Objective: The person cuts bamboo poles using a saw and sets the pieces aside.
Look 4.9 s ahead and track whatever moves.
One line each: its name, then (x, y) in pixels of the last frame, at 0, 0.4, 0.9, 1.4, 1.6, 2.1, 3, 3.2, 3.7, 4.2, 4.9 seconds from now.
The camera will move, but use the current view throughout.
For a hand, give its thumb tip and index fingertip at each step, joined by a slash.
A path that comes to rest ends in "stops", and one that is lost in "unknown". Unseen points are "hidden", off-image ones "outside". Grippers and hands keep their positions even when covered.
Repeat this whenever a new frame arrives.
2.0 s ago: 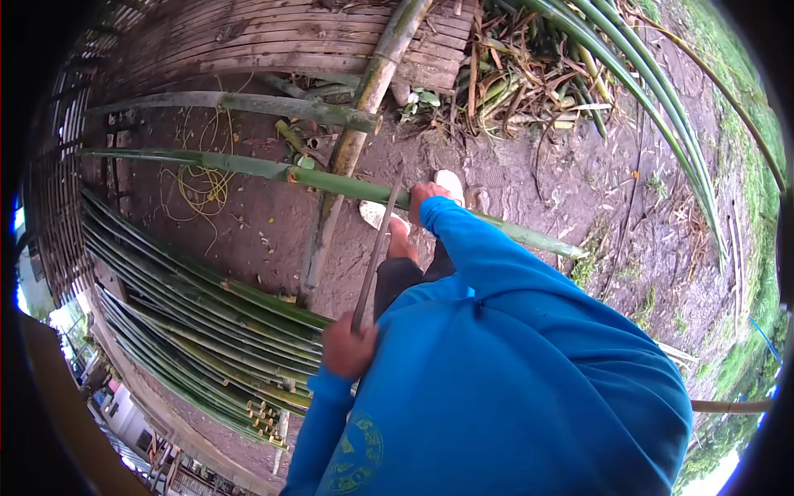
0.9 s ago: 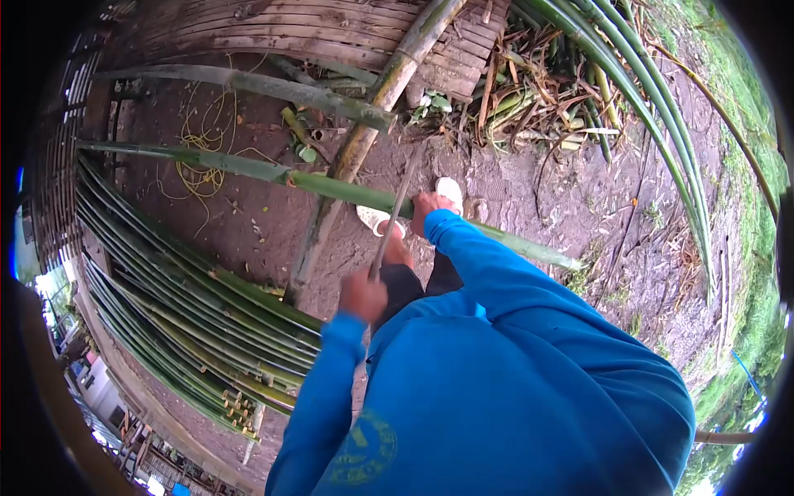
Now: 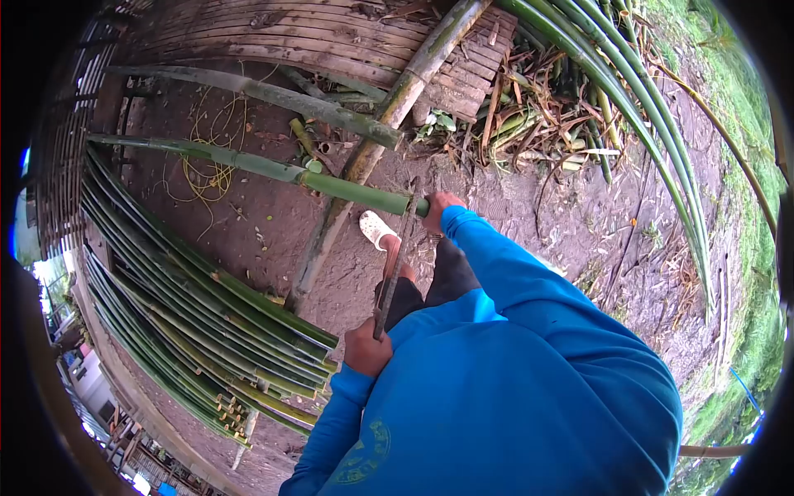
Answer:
hand saw: (398, 260) (400, 247) (366, 305) (337, 326) (305, 327) (269, 336) (267, 317) (312, 304) (331, 281) (337, 266) (329, 260)
green bamboo pole: (267, 167) (241, 141) (241, 141) (175, 169) (163, 174) (159, 193) (169, 252) stops
short bamboo offcut: (560, 262) (578, 262) hidden hidden hidden hidden hidden hidden hidden hidden hidden
long green bamboo pole: (624, 105) (624, 105) (624, 105) (624, 105) (624, 105) (624, 105) (624, 105) (624, 105) (619, 79) (598, 109) (540, 168)
left hand: (383, 330)/(380, 330) (390, 286)/(384, 282) (365, 331)/(360, 329) (360, 393)/(355, 399) (341, 392)/(337, 400) (312, 397)/(310, 407) (326, 383)/(318, 379) (340, 373)/(333, 378) (355, 356)/(341, 356) (349, 342)/(339, 349) (356, 345)/(350, 357)
right hand: (431, 217)/(429, 210) (517, 243)/(516, 232) unknown

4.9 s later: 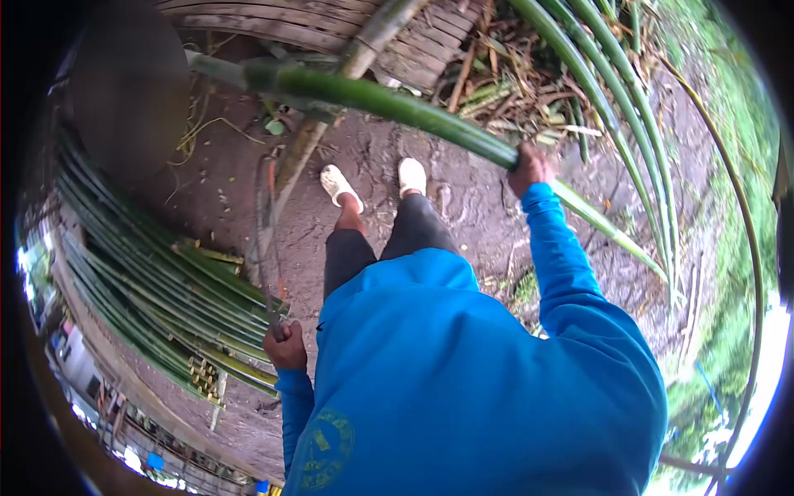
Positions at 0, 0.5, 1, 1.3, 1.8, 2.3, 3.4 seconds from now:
hand saw: (268, 242) (235, 245) (226, 250) (227, 217) (171, 184) (222, 199) (168, 186)
long green bamboo pole: (496, 151) (381, 204) (364, 149) (321, 132) (274, 142) (294, 131) (258, 145)
left hand: (294, 324)/(289, 336) (251, 305)/(244, 314) (241, 295)/(233, 302) (240, 284)/(236, 288) (196, 216)/(193, 220) (240, 250)/(234, 248) (191, 210)/(188, 217)
right hand: (515, 165)/(517, 158) (424, 208)/(423, 198) (151, 169)/(127, 133) (489, 200)/(499, 159) (400, 164)/(400, 146) (511, 183)/(510, 171) (434, 190)/(441, 152)

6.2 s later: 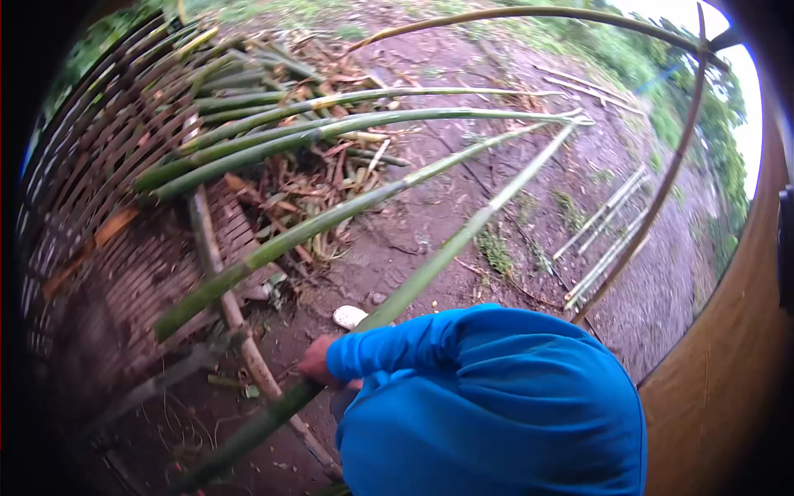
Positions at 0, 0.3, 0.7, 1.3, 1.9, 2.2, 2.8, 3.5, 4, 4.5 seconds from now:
hand saw: hidden (198, 450) (246, 436) (271, 454) (263, 389) (261, 383) (262, 388) (255, 398) (258, 384) (263, 385)
long green bamboo pole: (397, 304) (281, 393) (259, 375) (274, 345) (289, 339) (289, 338) (291, 339) (285, 343) stops
left hand: (183, 491)/(196, 492) (220, 458)/(235, 463) (259, 429)/(279, 435) (340, 484)/outside (296, 440)/(297, 445) (294, 438)/(296, 441) (298, 447)/(300, 455) (286, 453)/(287, 457) (290, 434)/(291, 437) (295, 439)/(296, 441)
right hand: (331, 379)/(320, 373) (377, 338)/(360, 330) (440, 284)/(428, 276) (378, 292)/(375, 286) stops

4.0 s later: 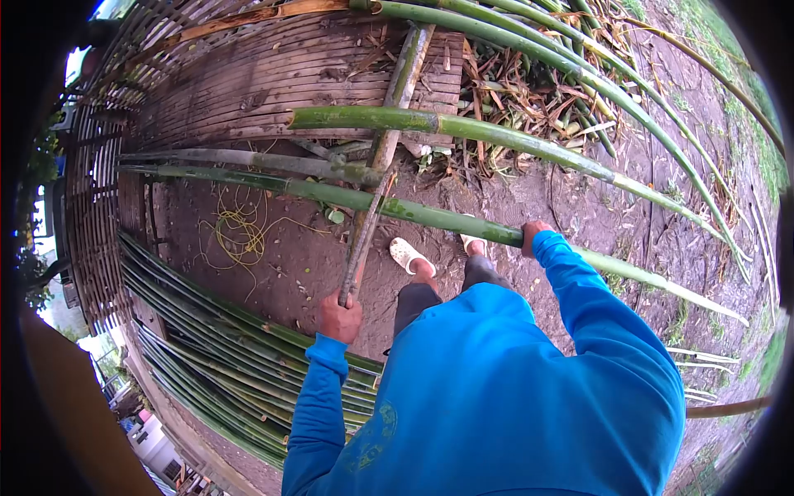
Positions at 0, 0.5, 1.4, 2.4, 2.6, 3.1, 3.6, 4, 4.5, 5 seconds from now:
hand saw: (365, 236) (367, 239) (416, 216) (401, 289) (414, 226) (412, 236) (412, 227) (406, 231) (403, 244) (414, 355)
long green bamboo pole: (416, 213) (411, 212) (419, 233) (385, 225) (393, 228) (386, 233) (383, 235) (380, 238) (376, 245) (274, 216)
left hand: (352, 300)/(349, 303) (351, 306)/(350, 308) (407, 278)/(404, 279) (396, 347)/(394, 344) (411, 283)/(408, 280) (406, 298)/(404, 291) (408, 270)/(407, 266) (404, 283)/(403, 273) (406, 292)/(404, 288) (417, 408)/(416, 413)
right hand: (529, 245)/(528, 239) (527, 246)/(523, 239) (529, 267)/(527, 258) (431, 241)/(431, 233) (430, 240)/(430, 233) (430, 249)/(428, 239) (425, 249)/(427, 239) (426, 251)/(428, 238) (430, 257)/(431, 244) (385, 213)/(388, 191)

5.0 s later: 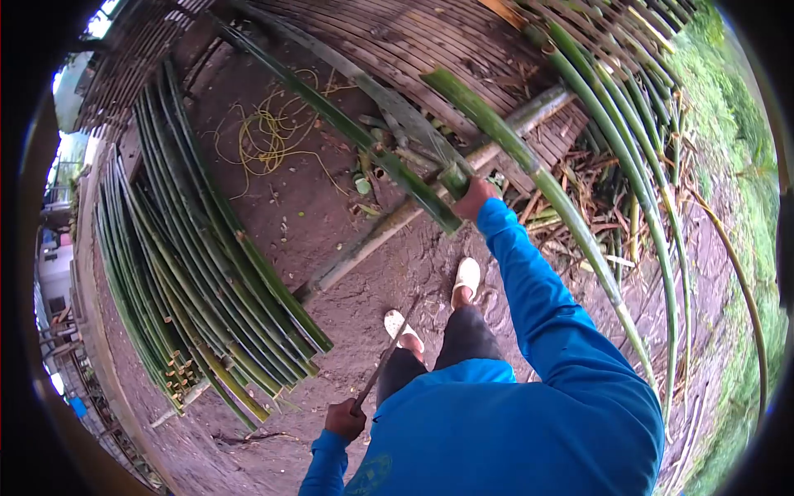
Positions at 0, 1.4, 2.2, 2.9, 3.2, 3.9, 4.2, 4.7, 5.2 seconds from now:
hand saw: (386, 353) (369, 375) (351, 338) (362, 250) (364, 236) (311, 177) (325, 161) (320, 162) (313, 212)
long green bamboo pole: (354, 134) (235, 190) (217, 187) stops
green bamboo pole section: (457, 181) (458, 213) (493, 243) (391, 169) (366, 175) (326, 113) (342, 118) (350, 123) (356, 120)
left hand: (359, 408)/(355, 412) (363, 427)/(358, 425) (343, 409)/(335, 415) (356, 327)/(346, 328) (357, 309)/(346, 309) (313, 231)/(303, 231) (333, 218)/(325, 222) (326, 220)/(317, 220) (307, 268)/(298, 269)
right hand: (458, 206)/(469, 190) (372, 288)/(373, 271) (523, 315)/(536, 295) (507, 304)/(520, 266) (502, 309)/(510, 299) (452, 259)/(484, 222) (493, 301)/(502, 291) (480, 278)/(508, 247) (451, 177)/(469, 172)

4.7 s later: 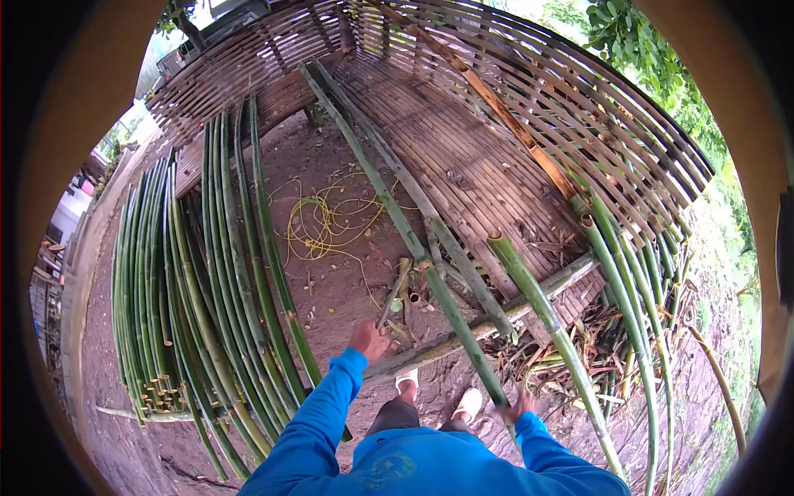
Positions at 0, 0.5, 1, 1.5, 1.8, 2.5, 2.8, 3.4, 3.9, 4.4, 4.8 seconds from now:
hand saw: (395, 293) (385, 335) (402, 319) (475, 360) (478, 354) (489, 365) (484, 364) (491, 358) (463, 379) (448, 387) (484, 365)
green bamboo pole section: (422, 263) (426, 261) (442, 272) (470, 304) (475, 314) (452, 339) (451, 344) (459, 345) (454, 344) (452, 338) (447, 330)
left hand: (388, 342)/(380, 339) (369, 378)/(360, 376) (368, 389)/(353, 389) (427, 398)/(420, 398) (430, 387)/(426, 388) (440, 401)/(438, 398) (445, 394)/(441, 394) (451, 385)/(449, 384) (424, 409)/(419, 408) (410, 416)/(409, 413) (450, 394)/(449, 390)
right hand: (494, 409)/(521, 387) (491, 328)/(505, 326) (492, 343)/(520, 327) (506, 371)/(508, 365) (507, 370)/(507, 366) (479, 395)/(484, 392) (476, 391)/(484, 390) (481, 392)/(486, 393) (481, 393)/(484, 392) stops

